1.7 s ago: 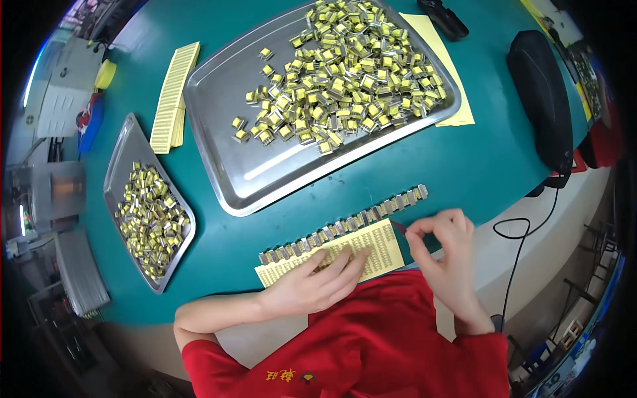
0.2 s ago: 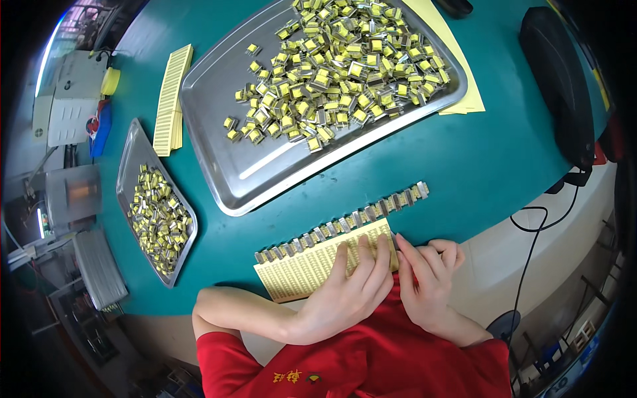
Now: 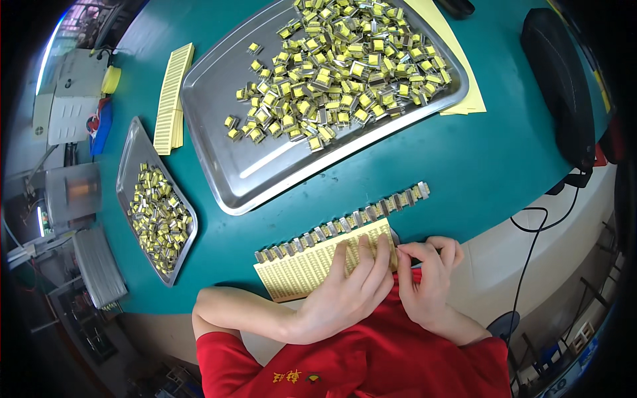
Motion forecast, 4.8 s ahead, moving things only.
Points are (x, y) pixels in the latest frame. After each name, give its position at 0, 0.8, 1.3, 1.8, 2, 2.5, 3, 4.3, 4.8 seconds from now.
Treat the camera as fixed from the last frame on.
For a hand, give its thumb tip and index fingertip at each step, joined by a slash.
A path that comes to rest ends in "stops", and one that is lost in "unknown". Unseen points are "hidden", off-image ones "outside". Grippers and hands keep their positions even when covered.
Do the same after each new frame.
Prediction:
thin metal blade: (395, 240) (395, 238) (394, 242) (397, 242) (397, 243) (403, 244) (390, 209) (383, 209) (384, 210)
left hand: (368, 281)/(375, 258) (369, 281)/(380, 256) (374, 278)/(380, 253) (381, 270)/(383, 257) (380, 271)/(384, 256) (412, 290)/(411, 269) (414, 258)/(414, 234) (383, 260)/(367, 235) (383, 257)/(366, 232)
right hand: (403, 253)/(401, 244) (400, 248)/(403, 245) (395, 253)/(394, 250) (402, 255)/(397, 254) (404, 254)/(397, 255) (410, 250)/(417, 246) (404, 208)/(393, 199) (394, 202)/(393, 198) (395, 202)/(394, 198)

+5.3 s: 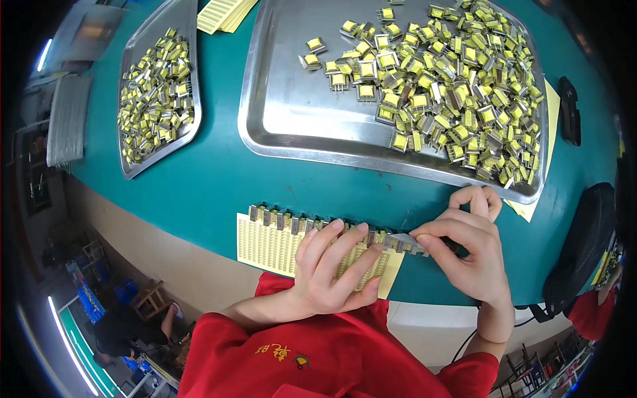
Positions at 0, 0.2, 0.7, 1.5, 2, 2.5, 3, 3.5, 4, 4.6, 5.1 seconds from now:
thin metal blade: (407, 239) (407, 239) (405, 238) (406, 237) (418, 237) (414, 238) (414, 238) (414, 237) (414, 236) (429, 241) (425, 241)
left hand: (377, 278)/(372, 247) (377, 278)/(372, 248) (376, 278)/(371, 246) (378, 274)/(377, 242) (376, 278)/(383, 250) (379, 280)/(383, 248) (380, 280)/(382, 248) (377, 275)/(387, 247) (377, 272)/(388, 246) (372, 282)/(370, 266) (383, 282)/(386, 263)

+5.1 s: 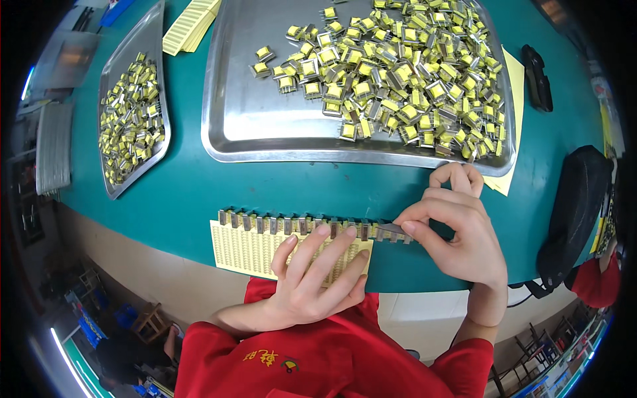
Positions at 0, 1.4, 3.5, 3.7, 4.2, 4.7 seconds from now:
thin metal blade: (393, 228) (392, 227) hidden (402, 229) (402, 228) (408, 223)
left hand: (358, 275)/(358, 255) (366, 268)/(371, 240) (373, 274)/(377, 244) (375, 272)/(381, 242) (374, 270)/(384, 241) (373, 267)/(383, 240)

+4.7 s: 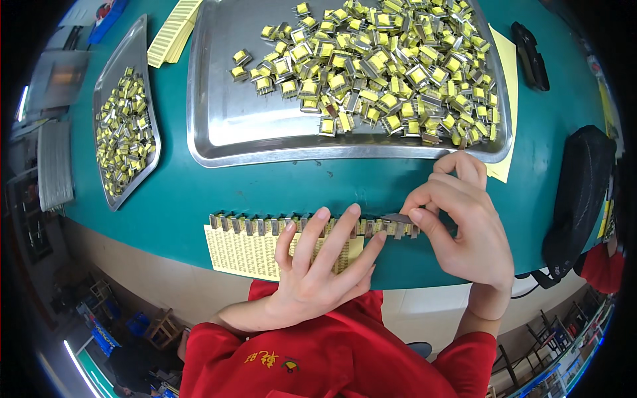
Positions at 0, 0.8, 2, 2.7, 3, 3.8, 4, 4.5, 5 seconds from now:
thin metal blade: (399, 218) (403, 224) (403, 224) (403, 223) (415, 216) (416, 222) (415, 222) (413, 221) (413, 216)
left hand: (368, 264)/(376, 236) (380, 275)/(381, 244) (379, 270)/(386, 241) (362, 263)/(389, 241) (363, 263)/(389, 241) (370, 257)/(397, 246) (369, 257)/(398, 245) (372, 256)/(400, 242) (372, 256)/(400, 240)
right hand: (416, 215)/(417, 213) (419, 220)/(419, 218) (418, 219)/(418, 217) (419, 218)/(420, 216) (431, 208)/(432, 205) (436, 214)/(437, 218) (435, 213)/(435, 217) (434, 212)/(435, 216) (429, 209)/(431, 211)

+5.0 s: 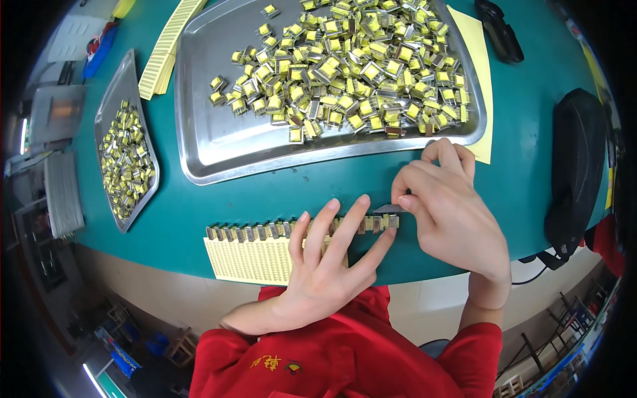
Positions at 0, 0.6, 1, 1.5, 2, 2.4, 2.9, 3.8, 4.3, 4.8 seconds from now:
thin metal blade: (390, 209) (391, 172) (395, 174) (400, 177) (404, 179) stops
left hand: (361, 254)/(385, 235) (284, 216)/(291, 179) (284, 196)/(281, 144) (326, 209)/(324, 141) (253, 171)/(235, 120) (258, 179)/(261, 138) (209, 180)/(189, 137) (289, 222)/(281, 174) (279, 222)/(262, 186) (286, 219)/(263, 197)
right hand: (409, 201)/(411, 203) (402, 168)/(404, 167) (338, 196)/(338, 144) (341, 197)/(330, 164) (311, 196)/(298, 167) (273, 201)/(259, 180) (238, 195)/(225, 184) (311, 233)/(283, 202) (318, 232)/(287, 203) (335, 214)/(332, 178)

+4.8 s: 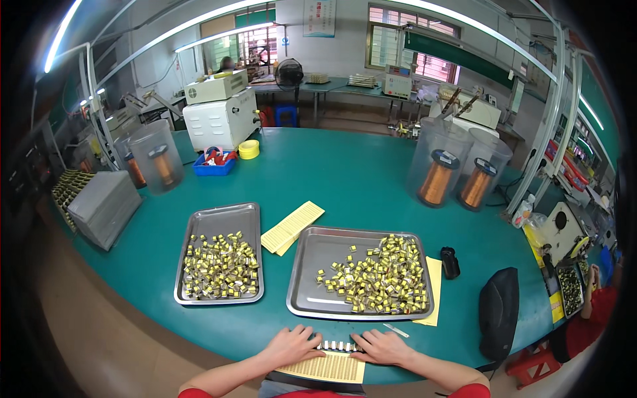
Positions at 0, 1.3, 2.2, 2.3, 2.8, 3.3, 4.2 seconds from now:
row of small yellow transformers: (333, 345) (337, 345) (326, 336) (323, 336) (285, 316) (225, 278) hidden
left hand: (322, 353)/(313, 337) (328, 350)/(327, 336) (317, 339)/(316, 326) (313, 339)/(312, 325) (274, 320)/(270, 308) (218, 280)/(211, 271) (196, 261)/(198, 256)
right hand: (352, 355)/(356, 336) (349, 353)/(352, 338) (336, 344)/(340, 335) (333, 343)/(336, 333) (296, 325)/(296, 314) (233, 281)/(234, 269) (200, 242)/(202, 235)

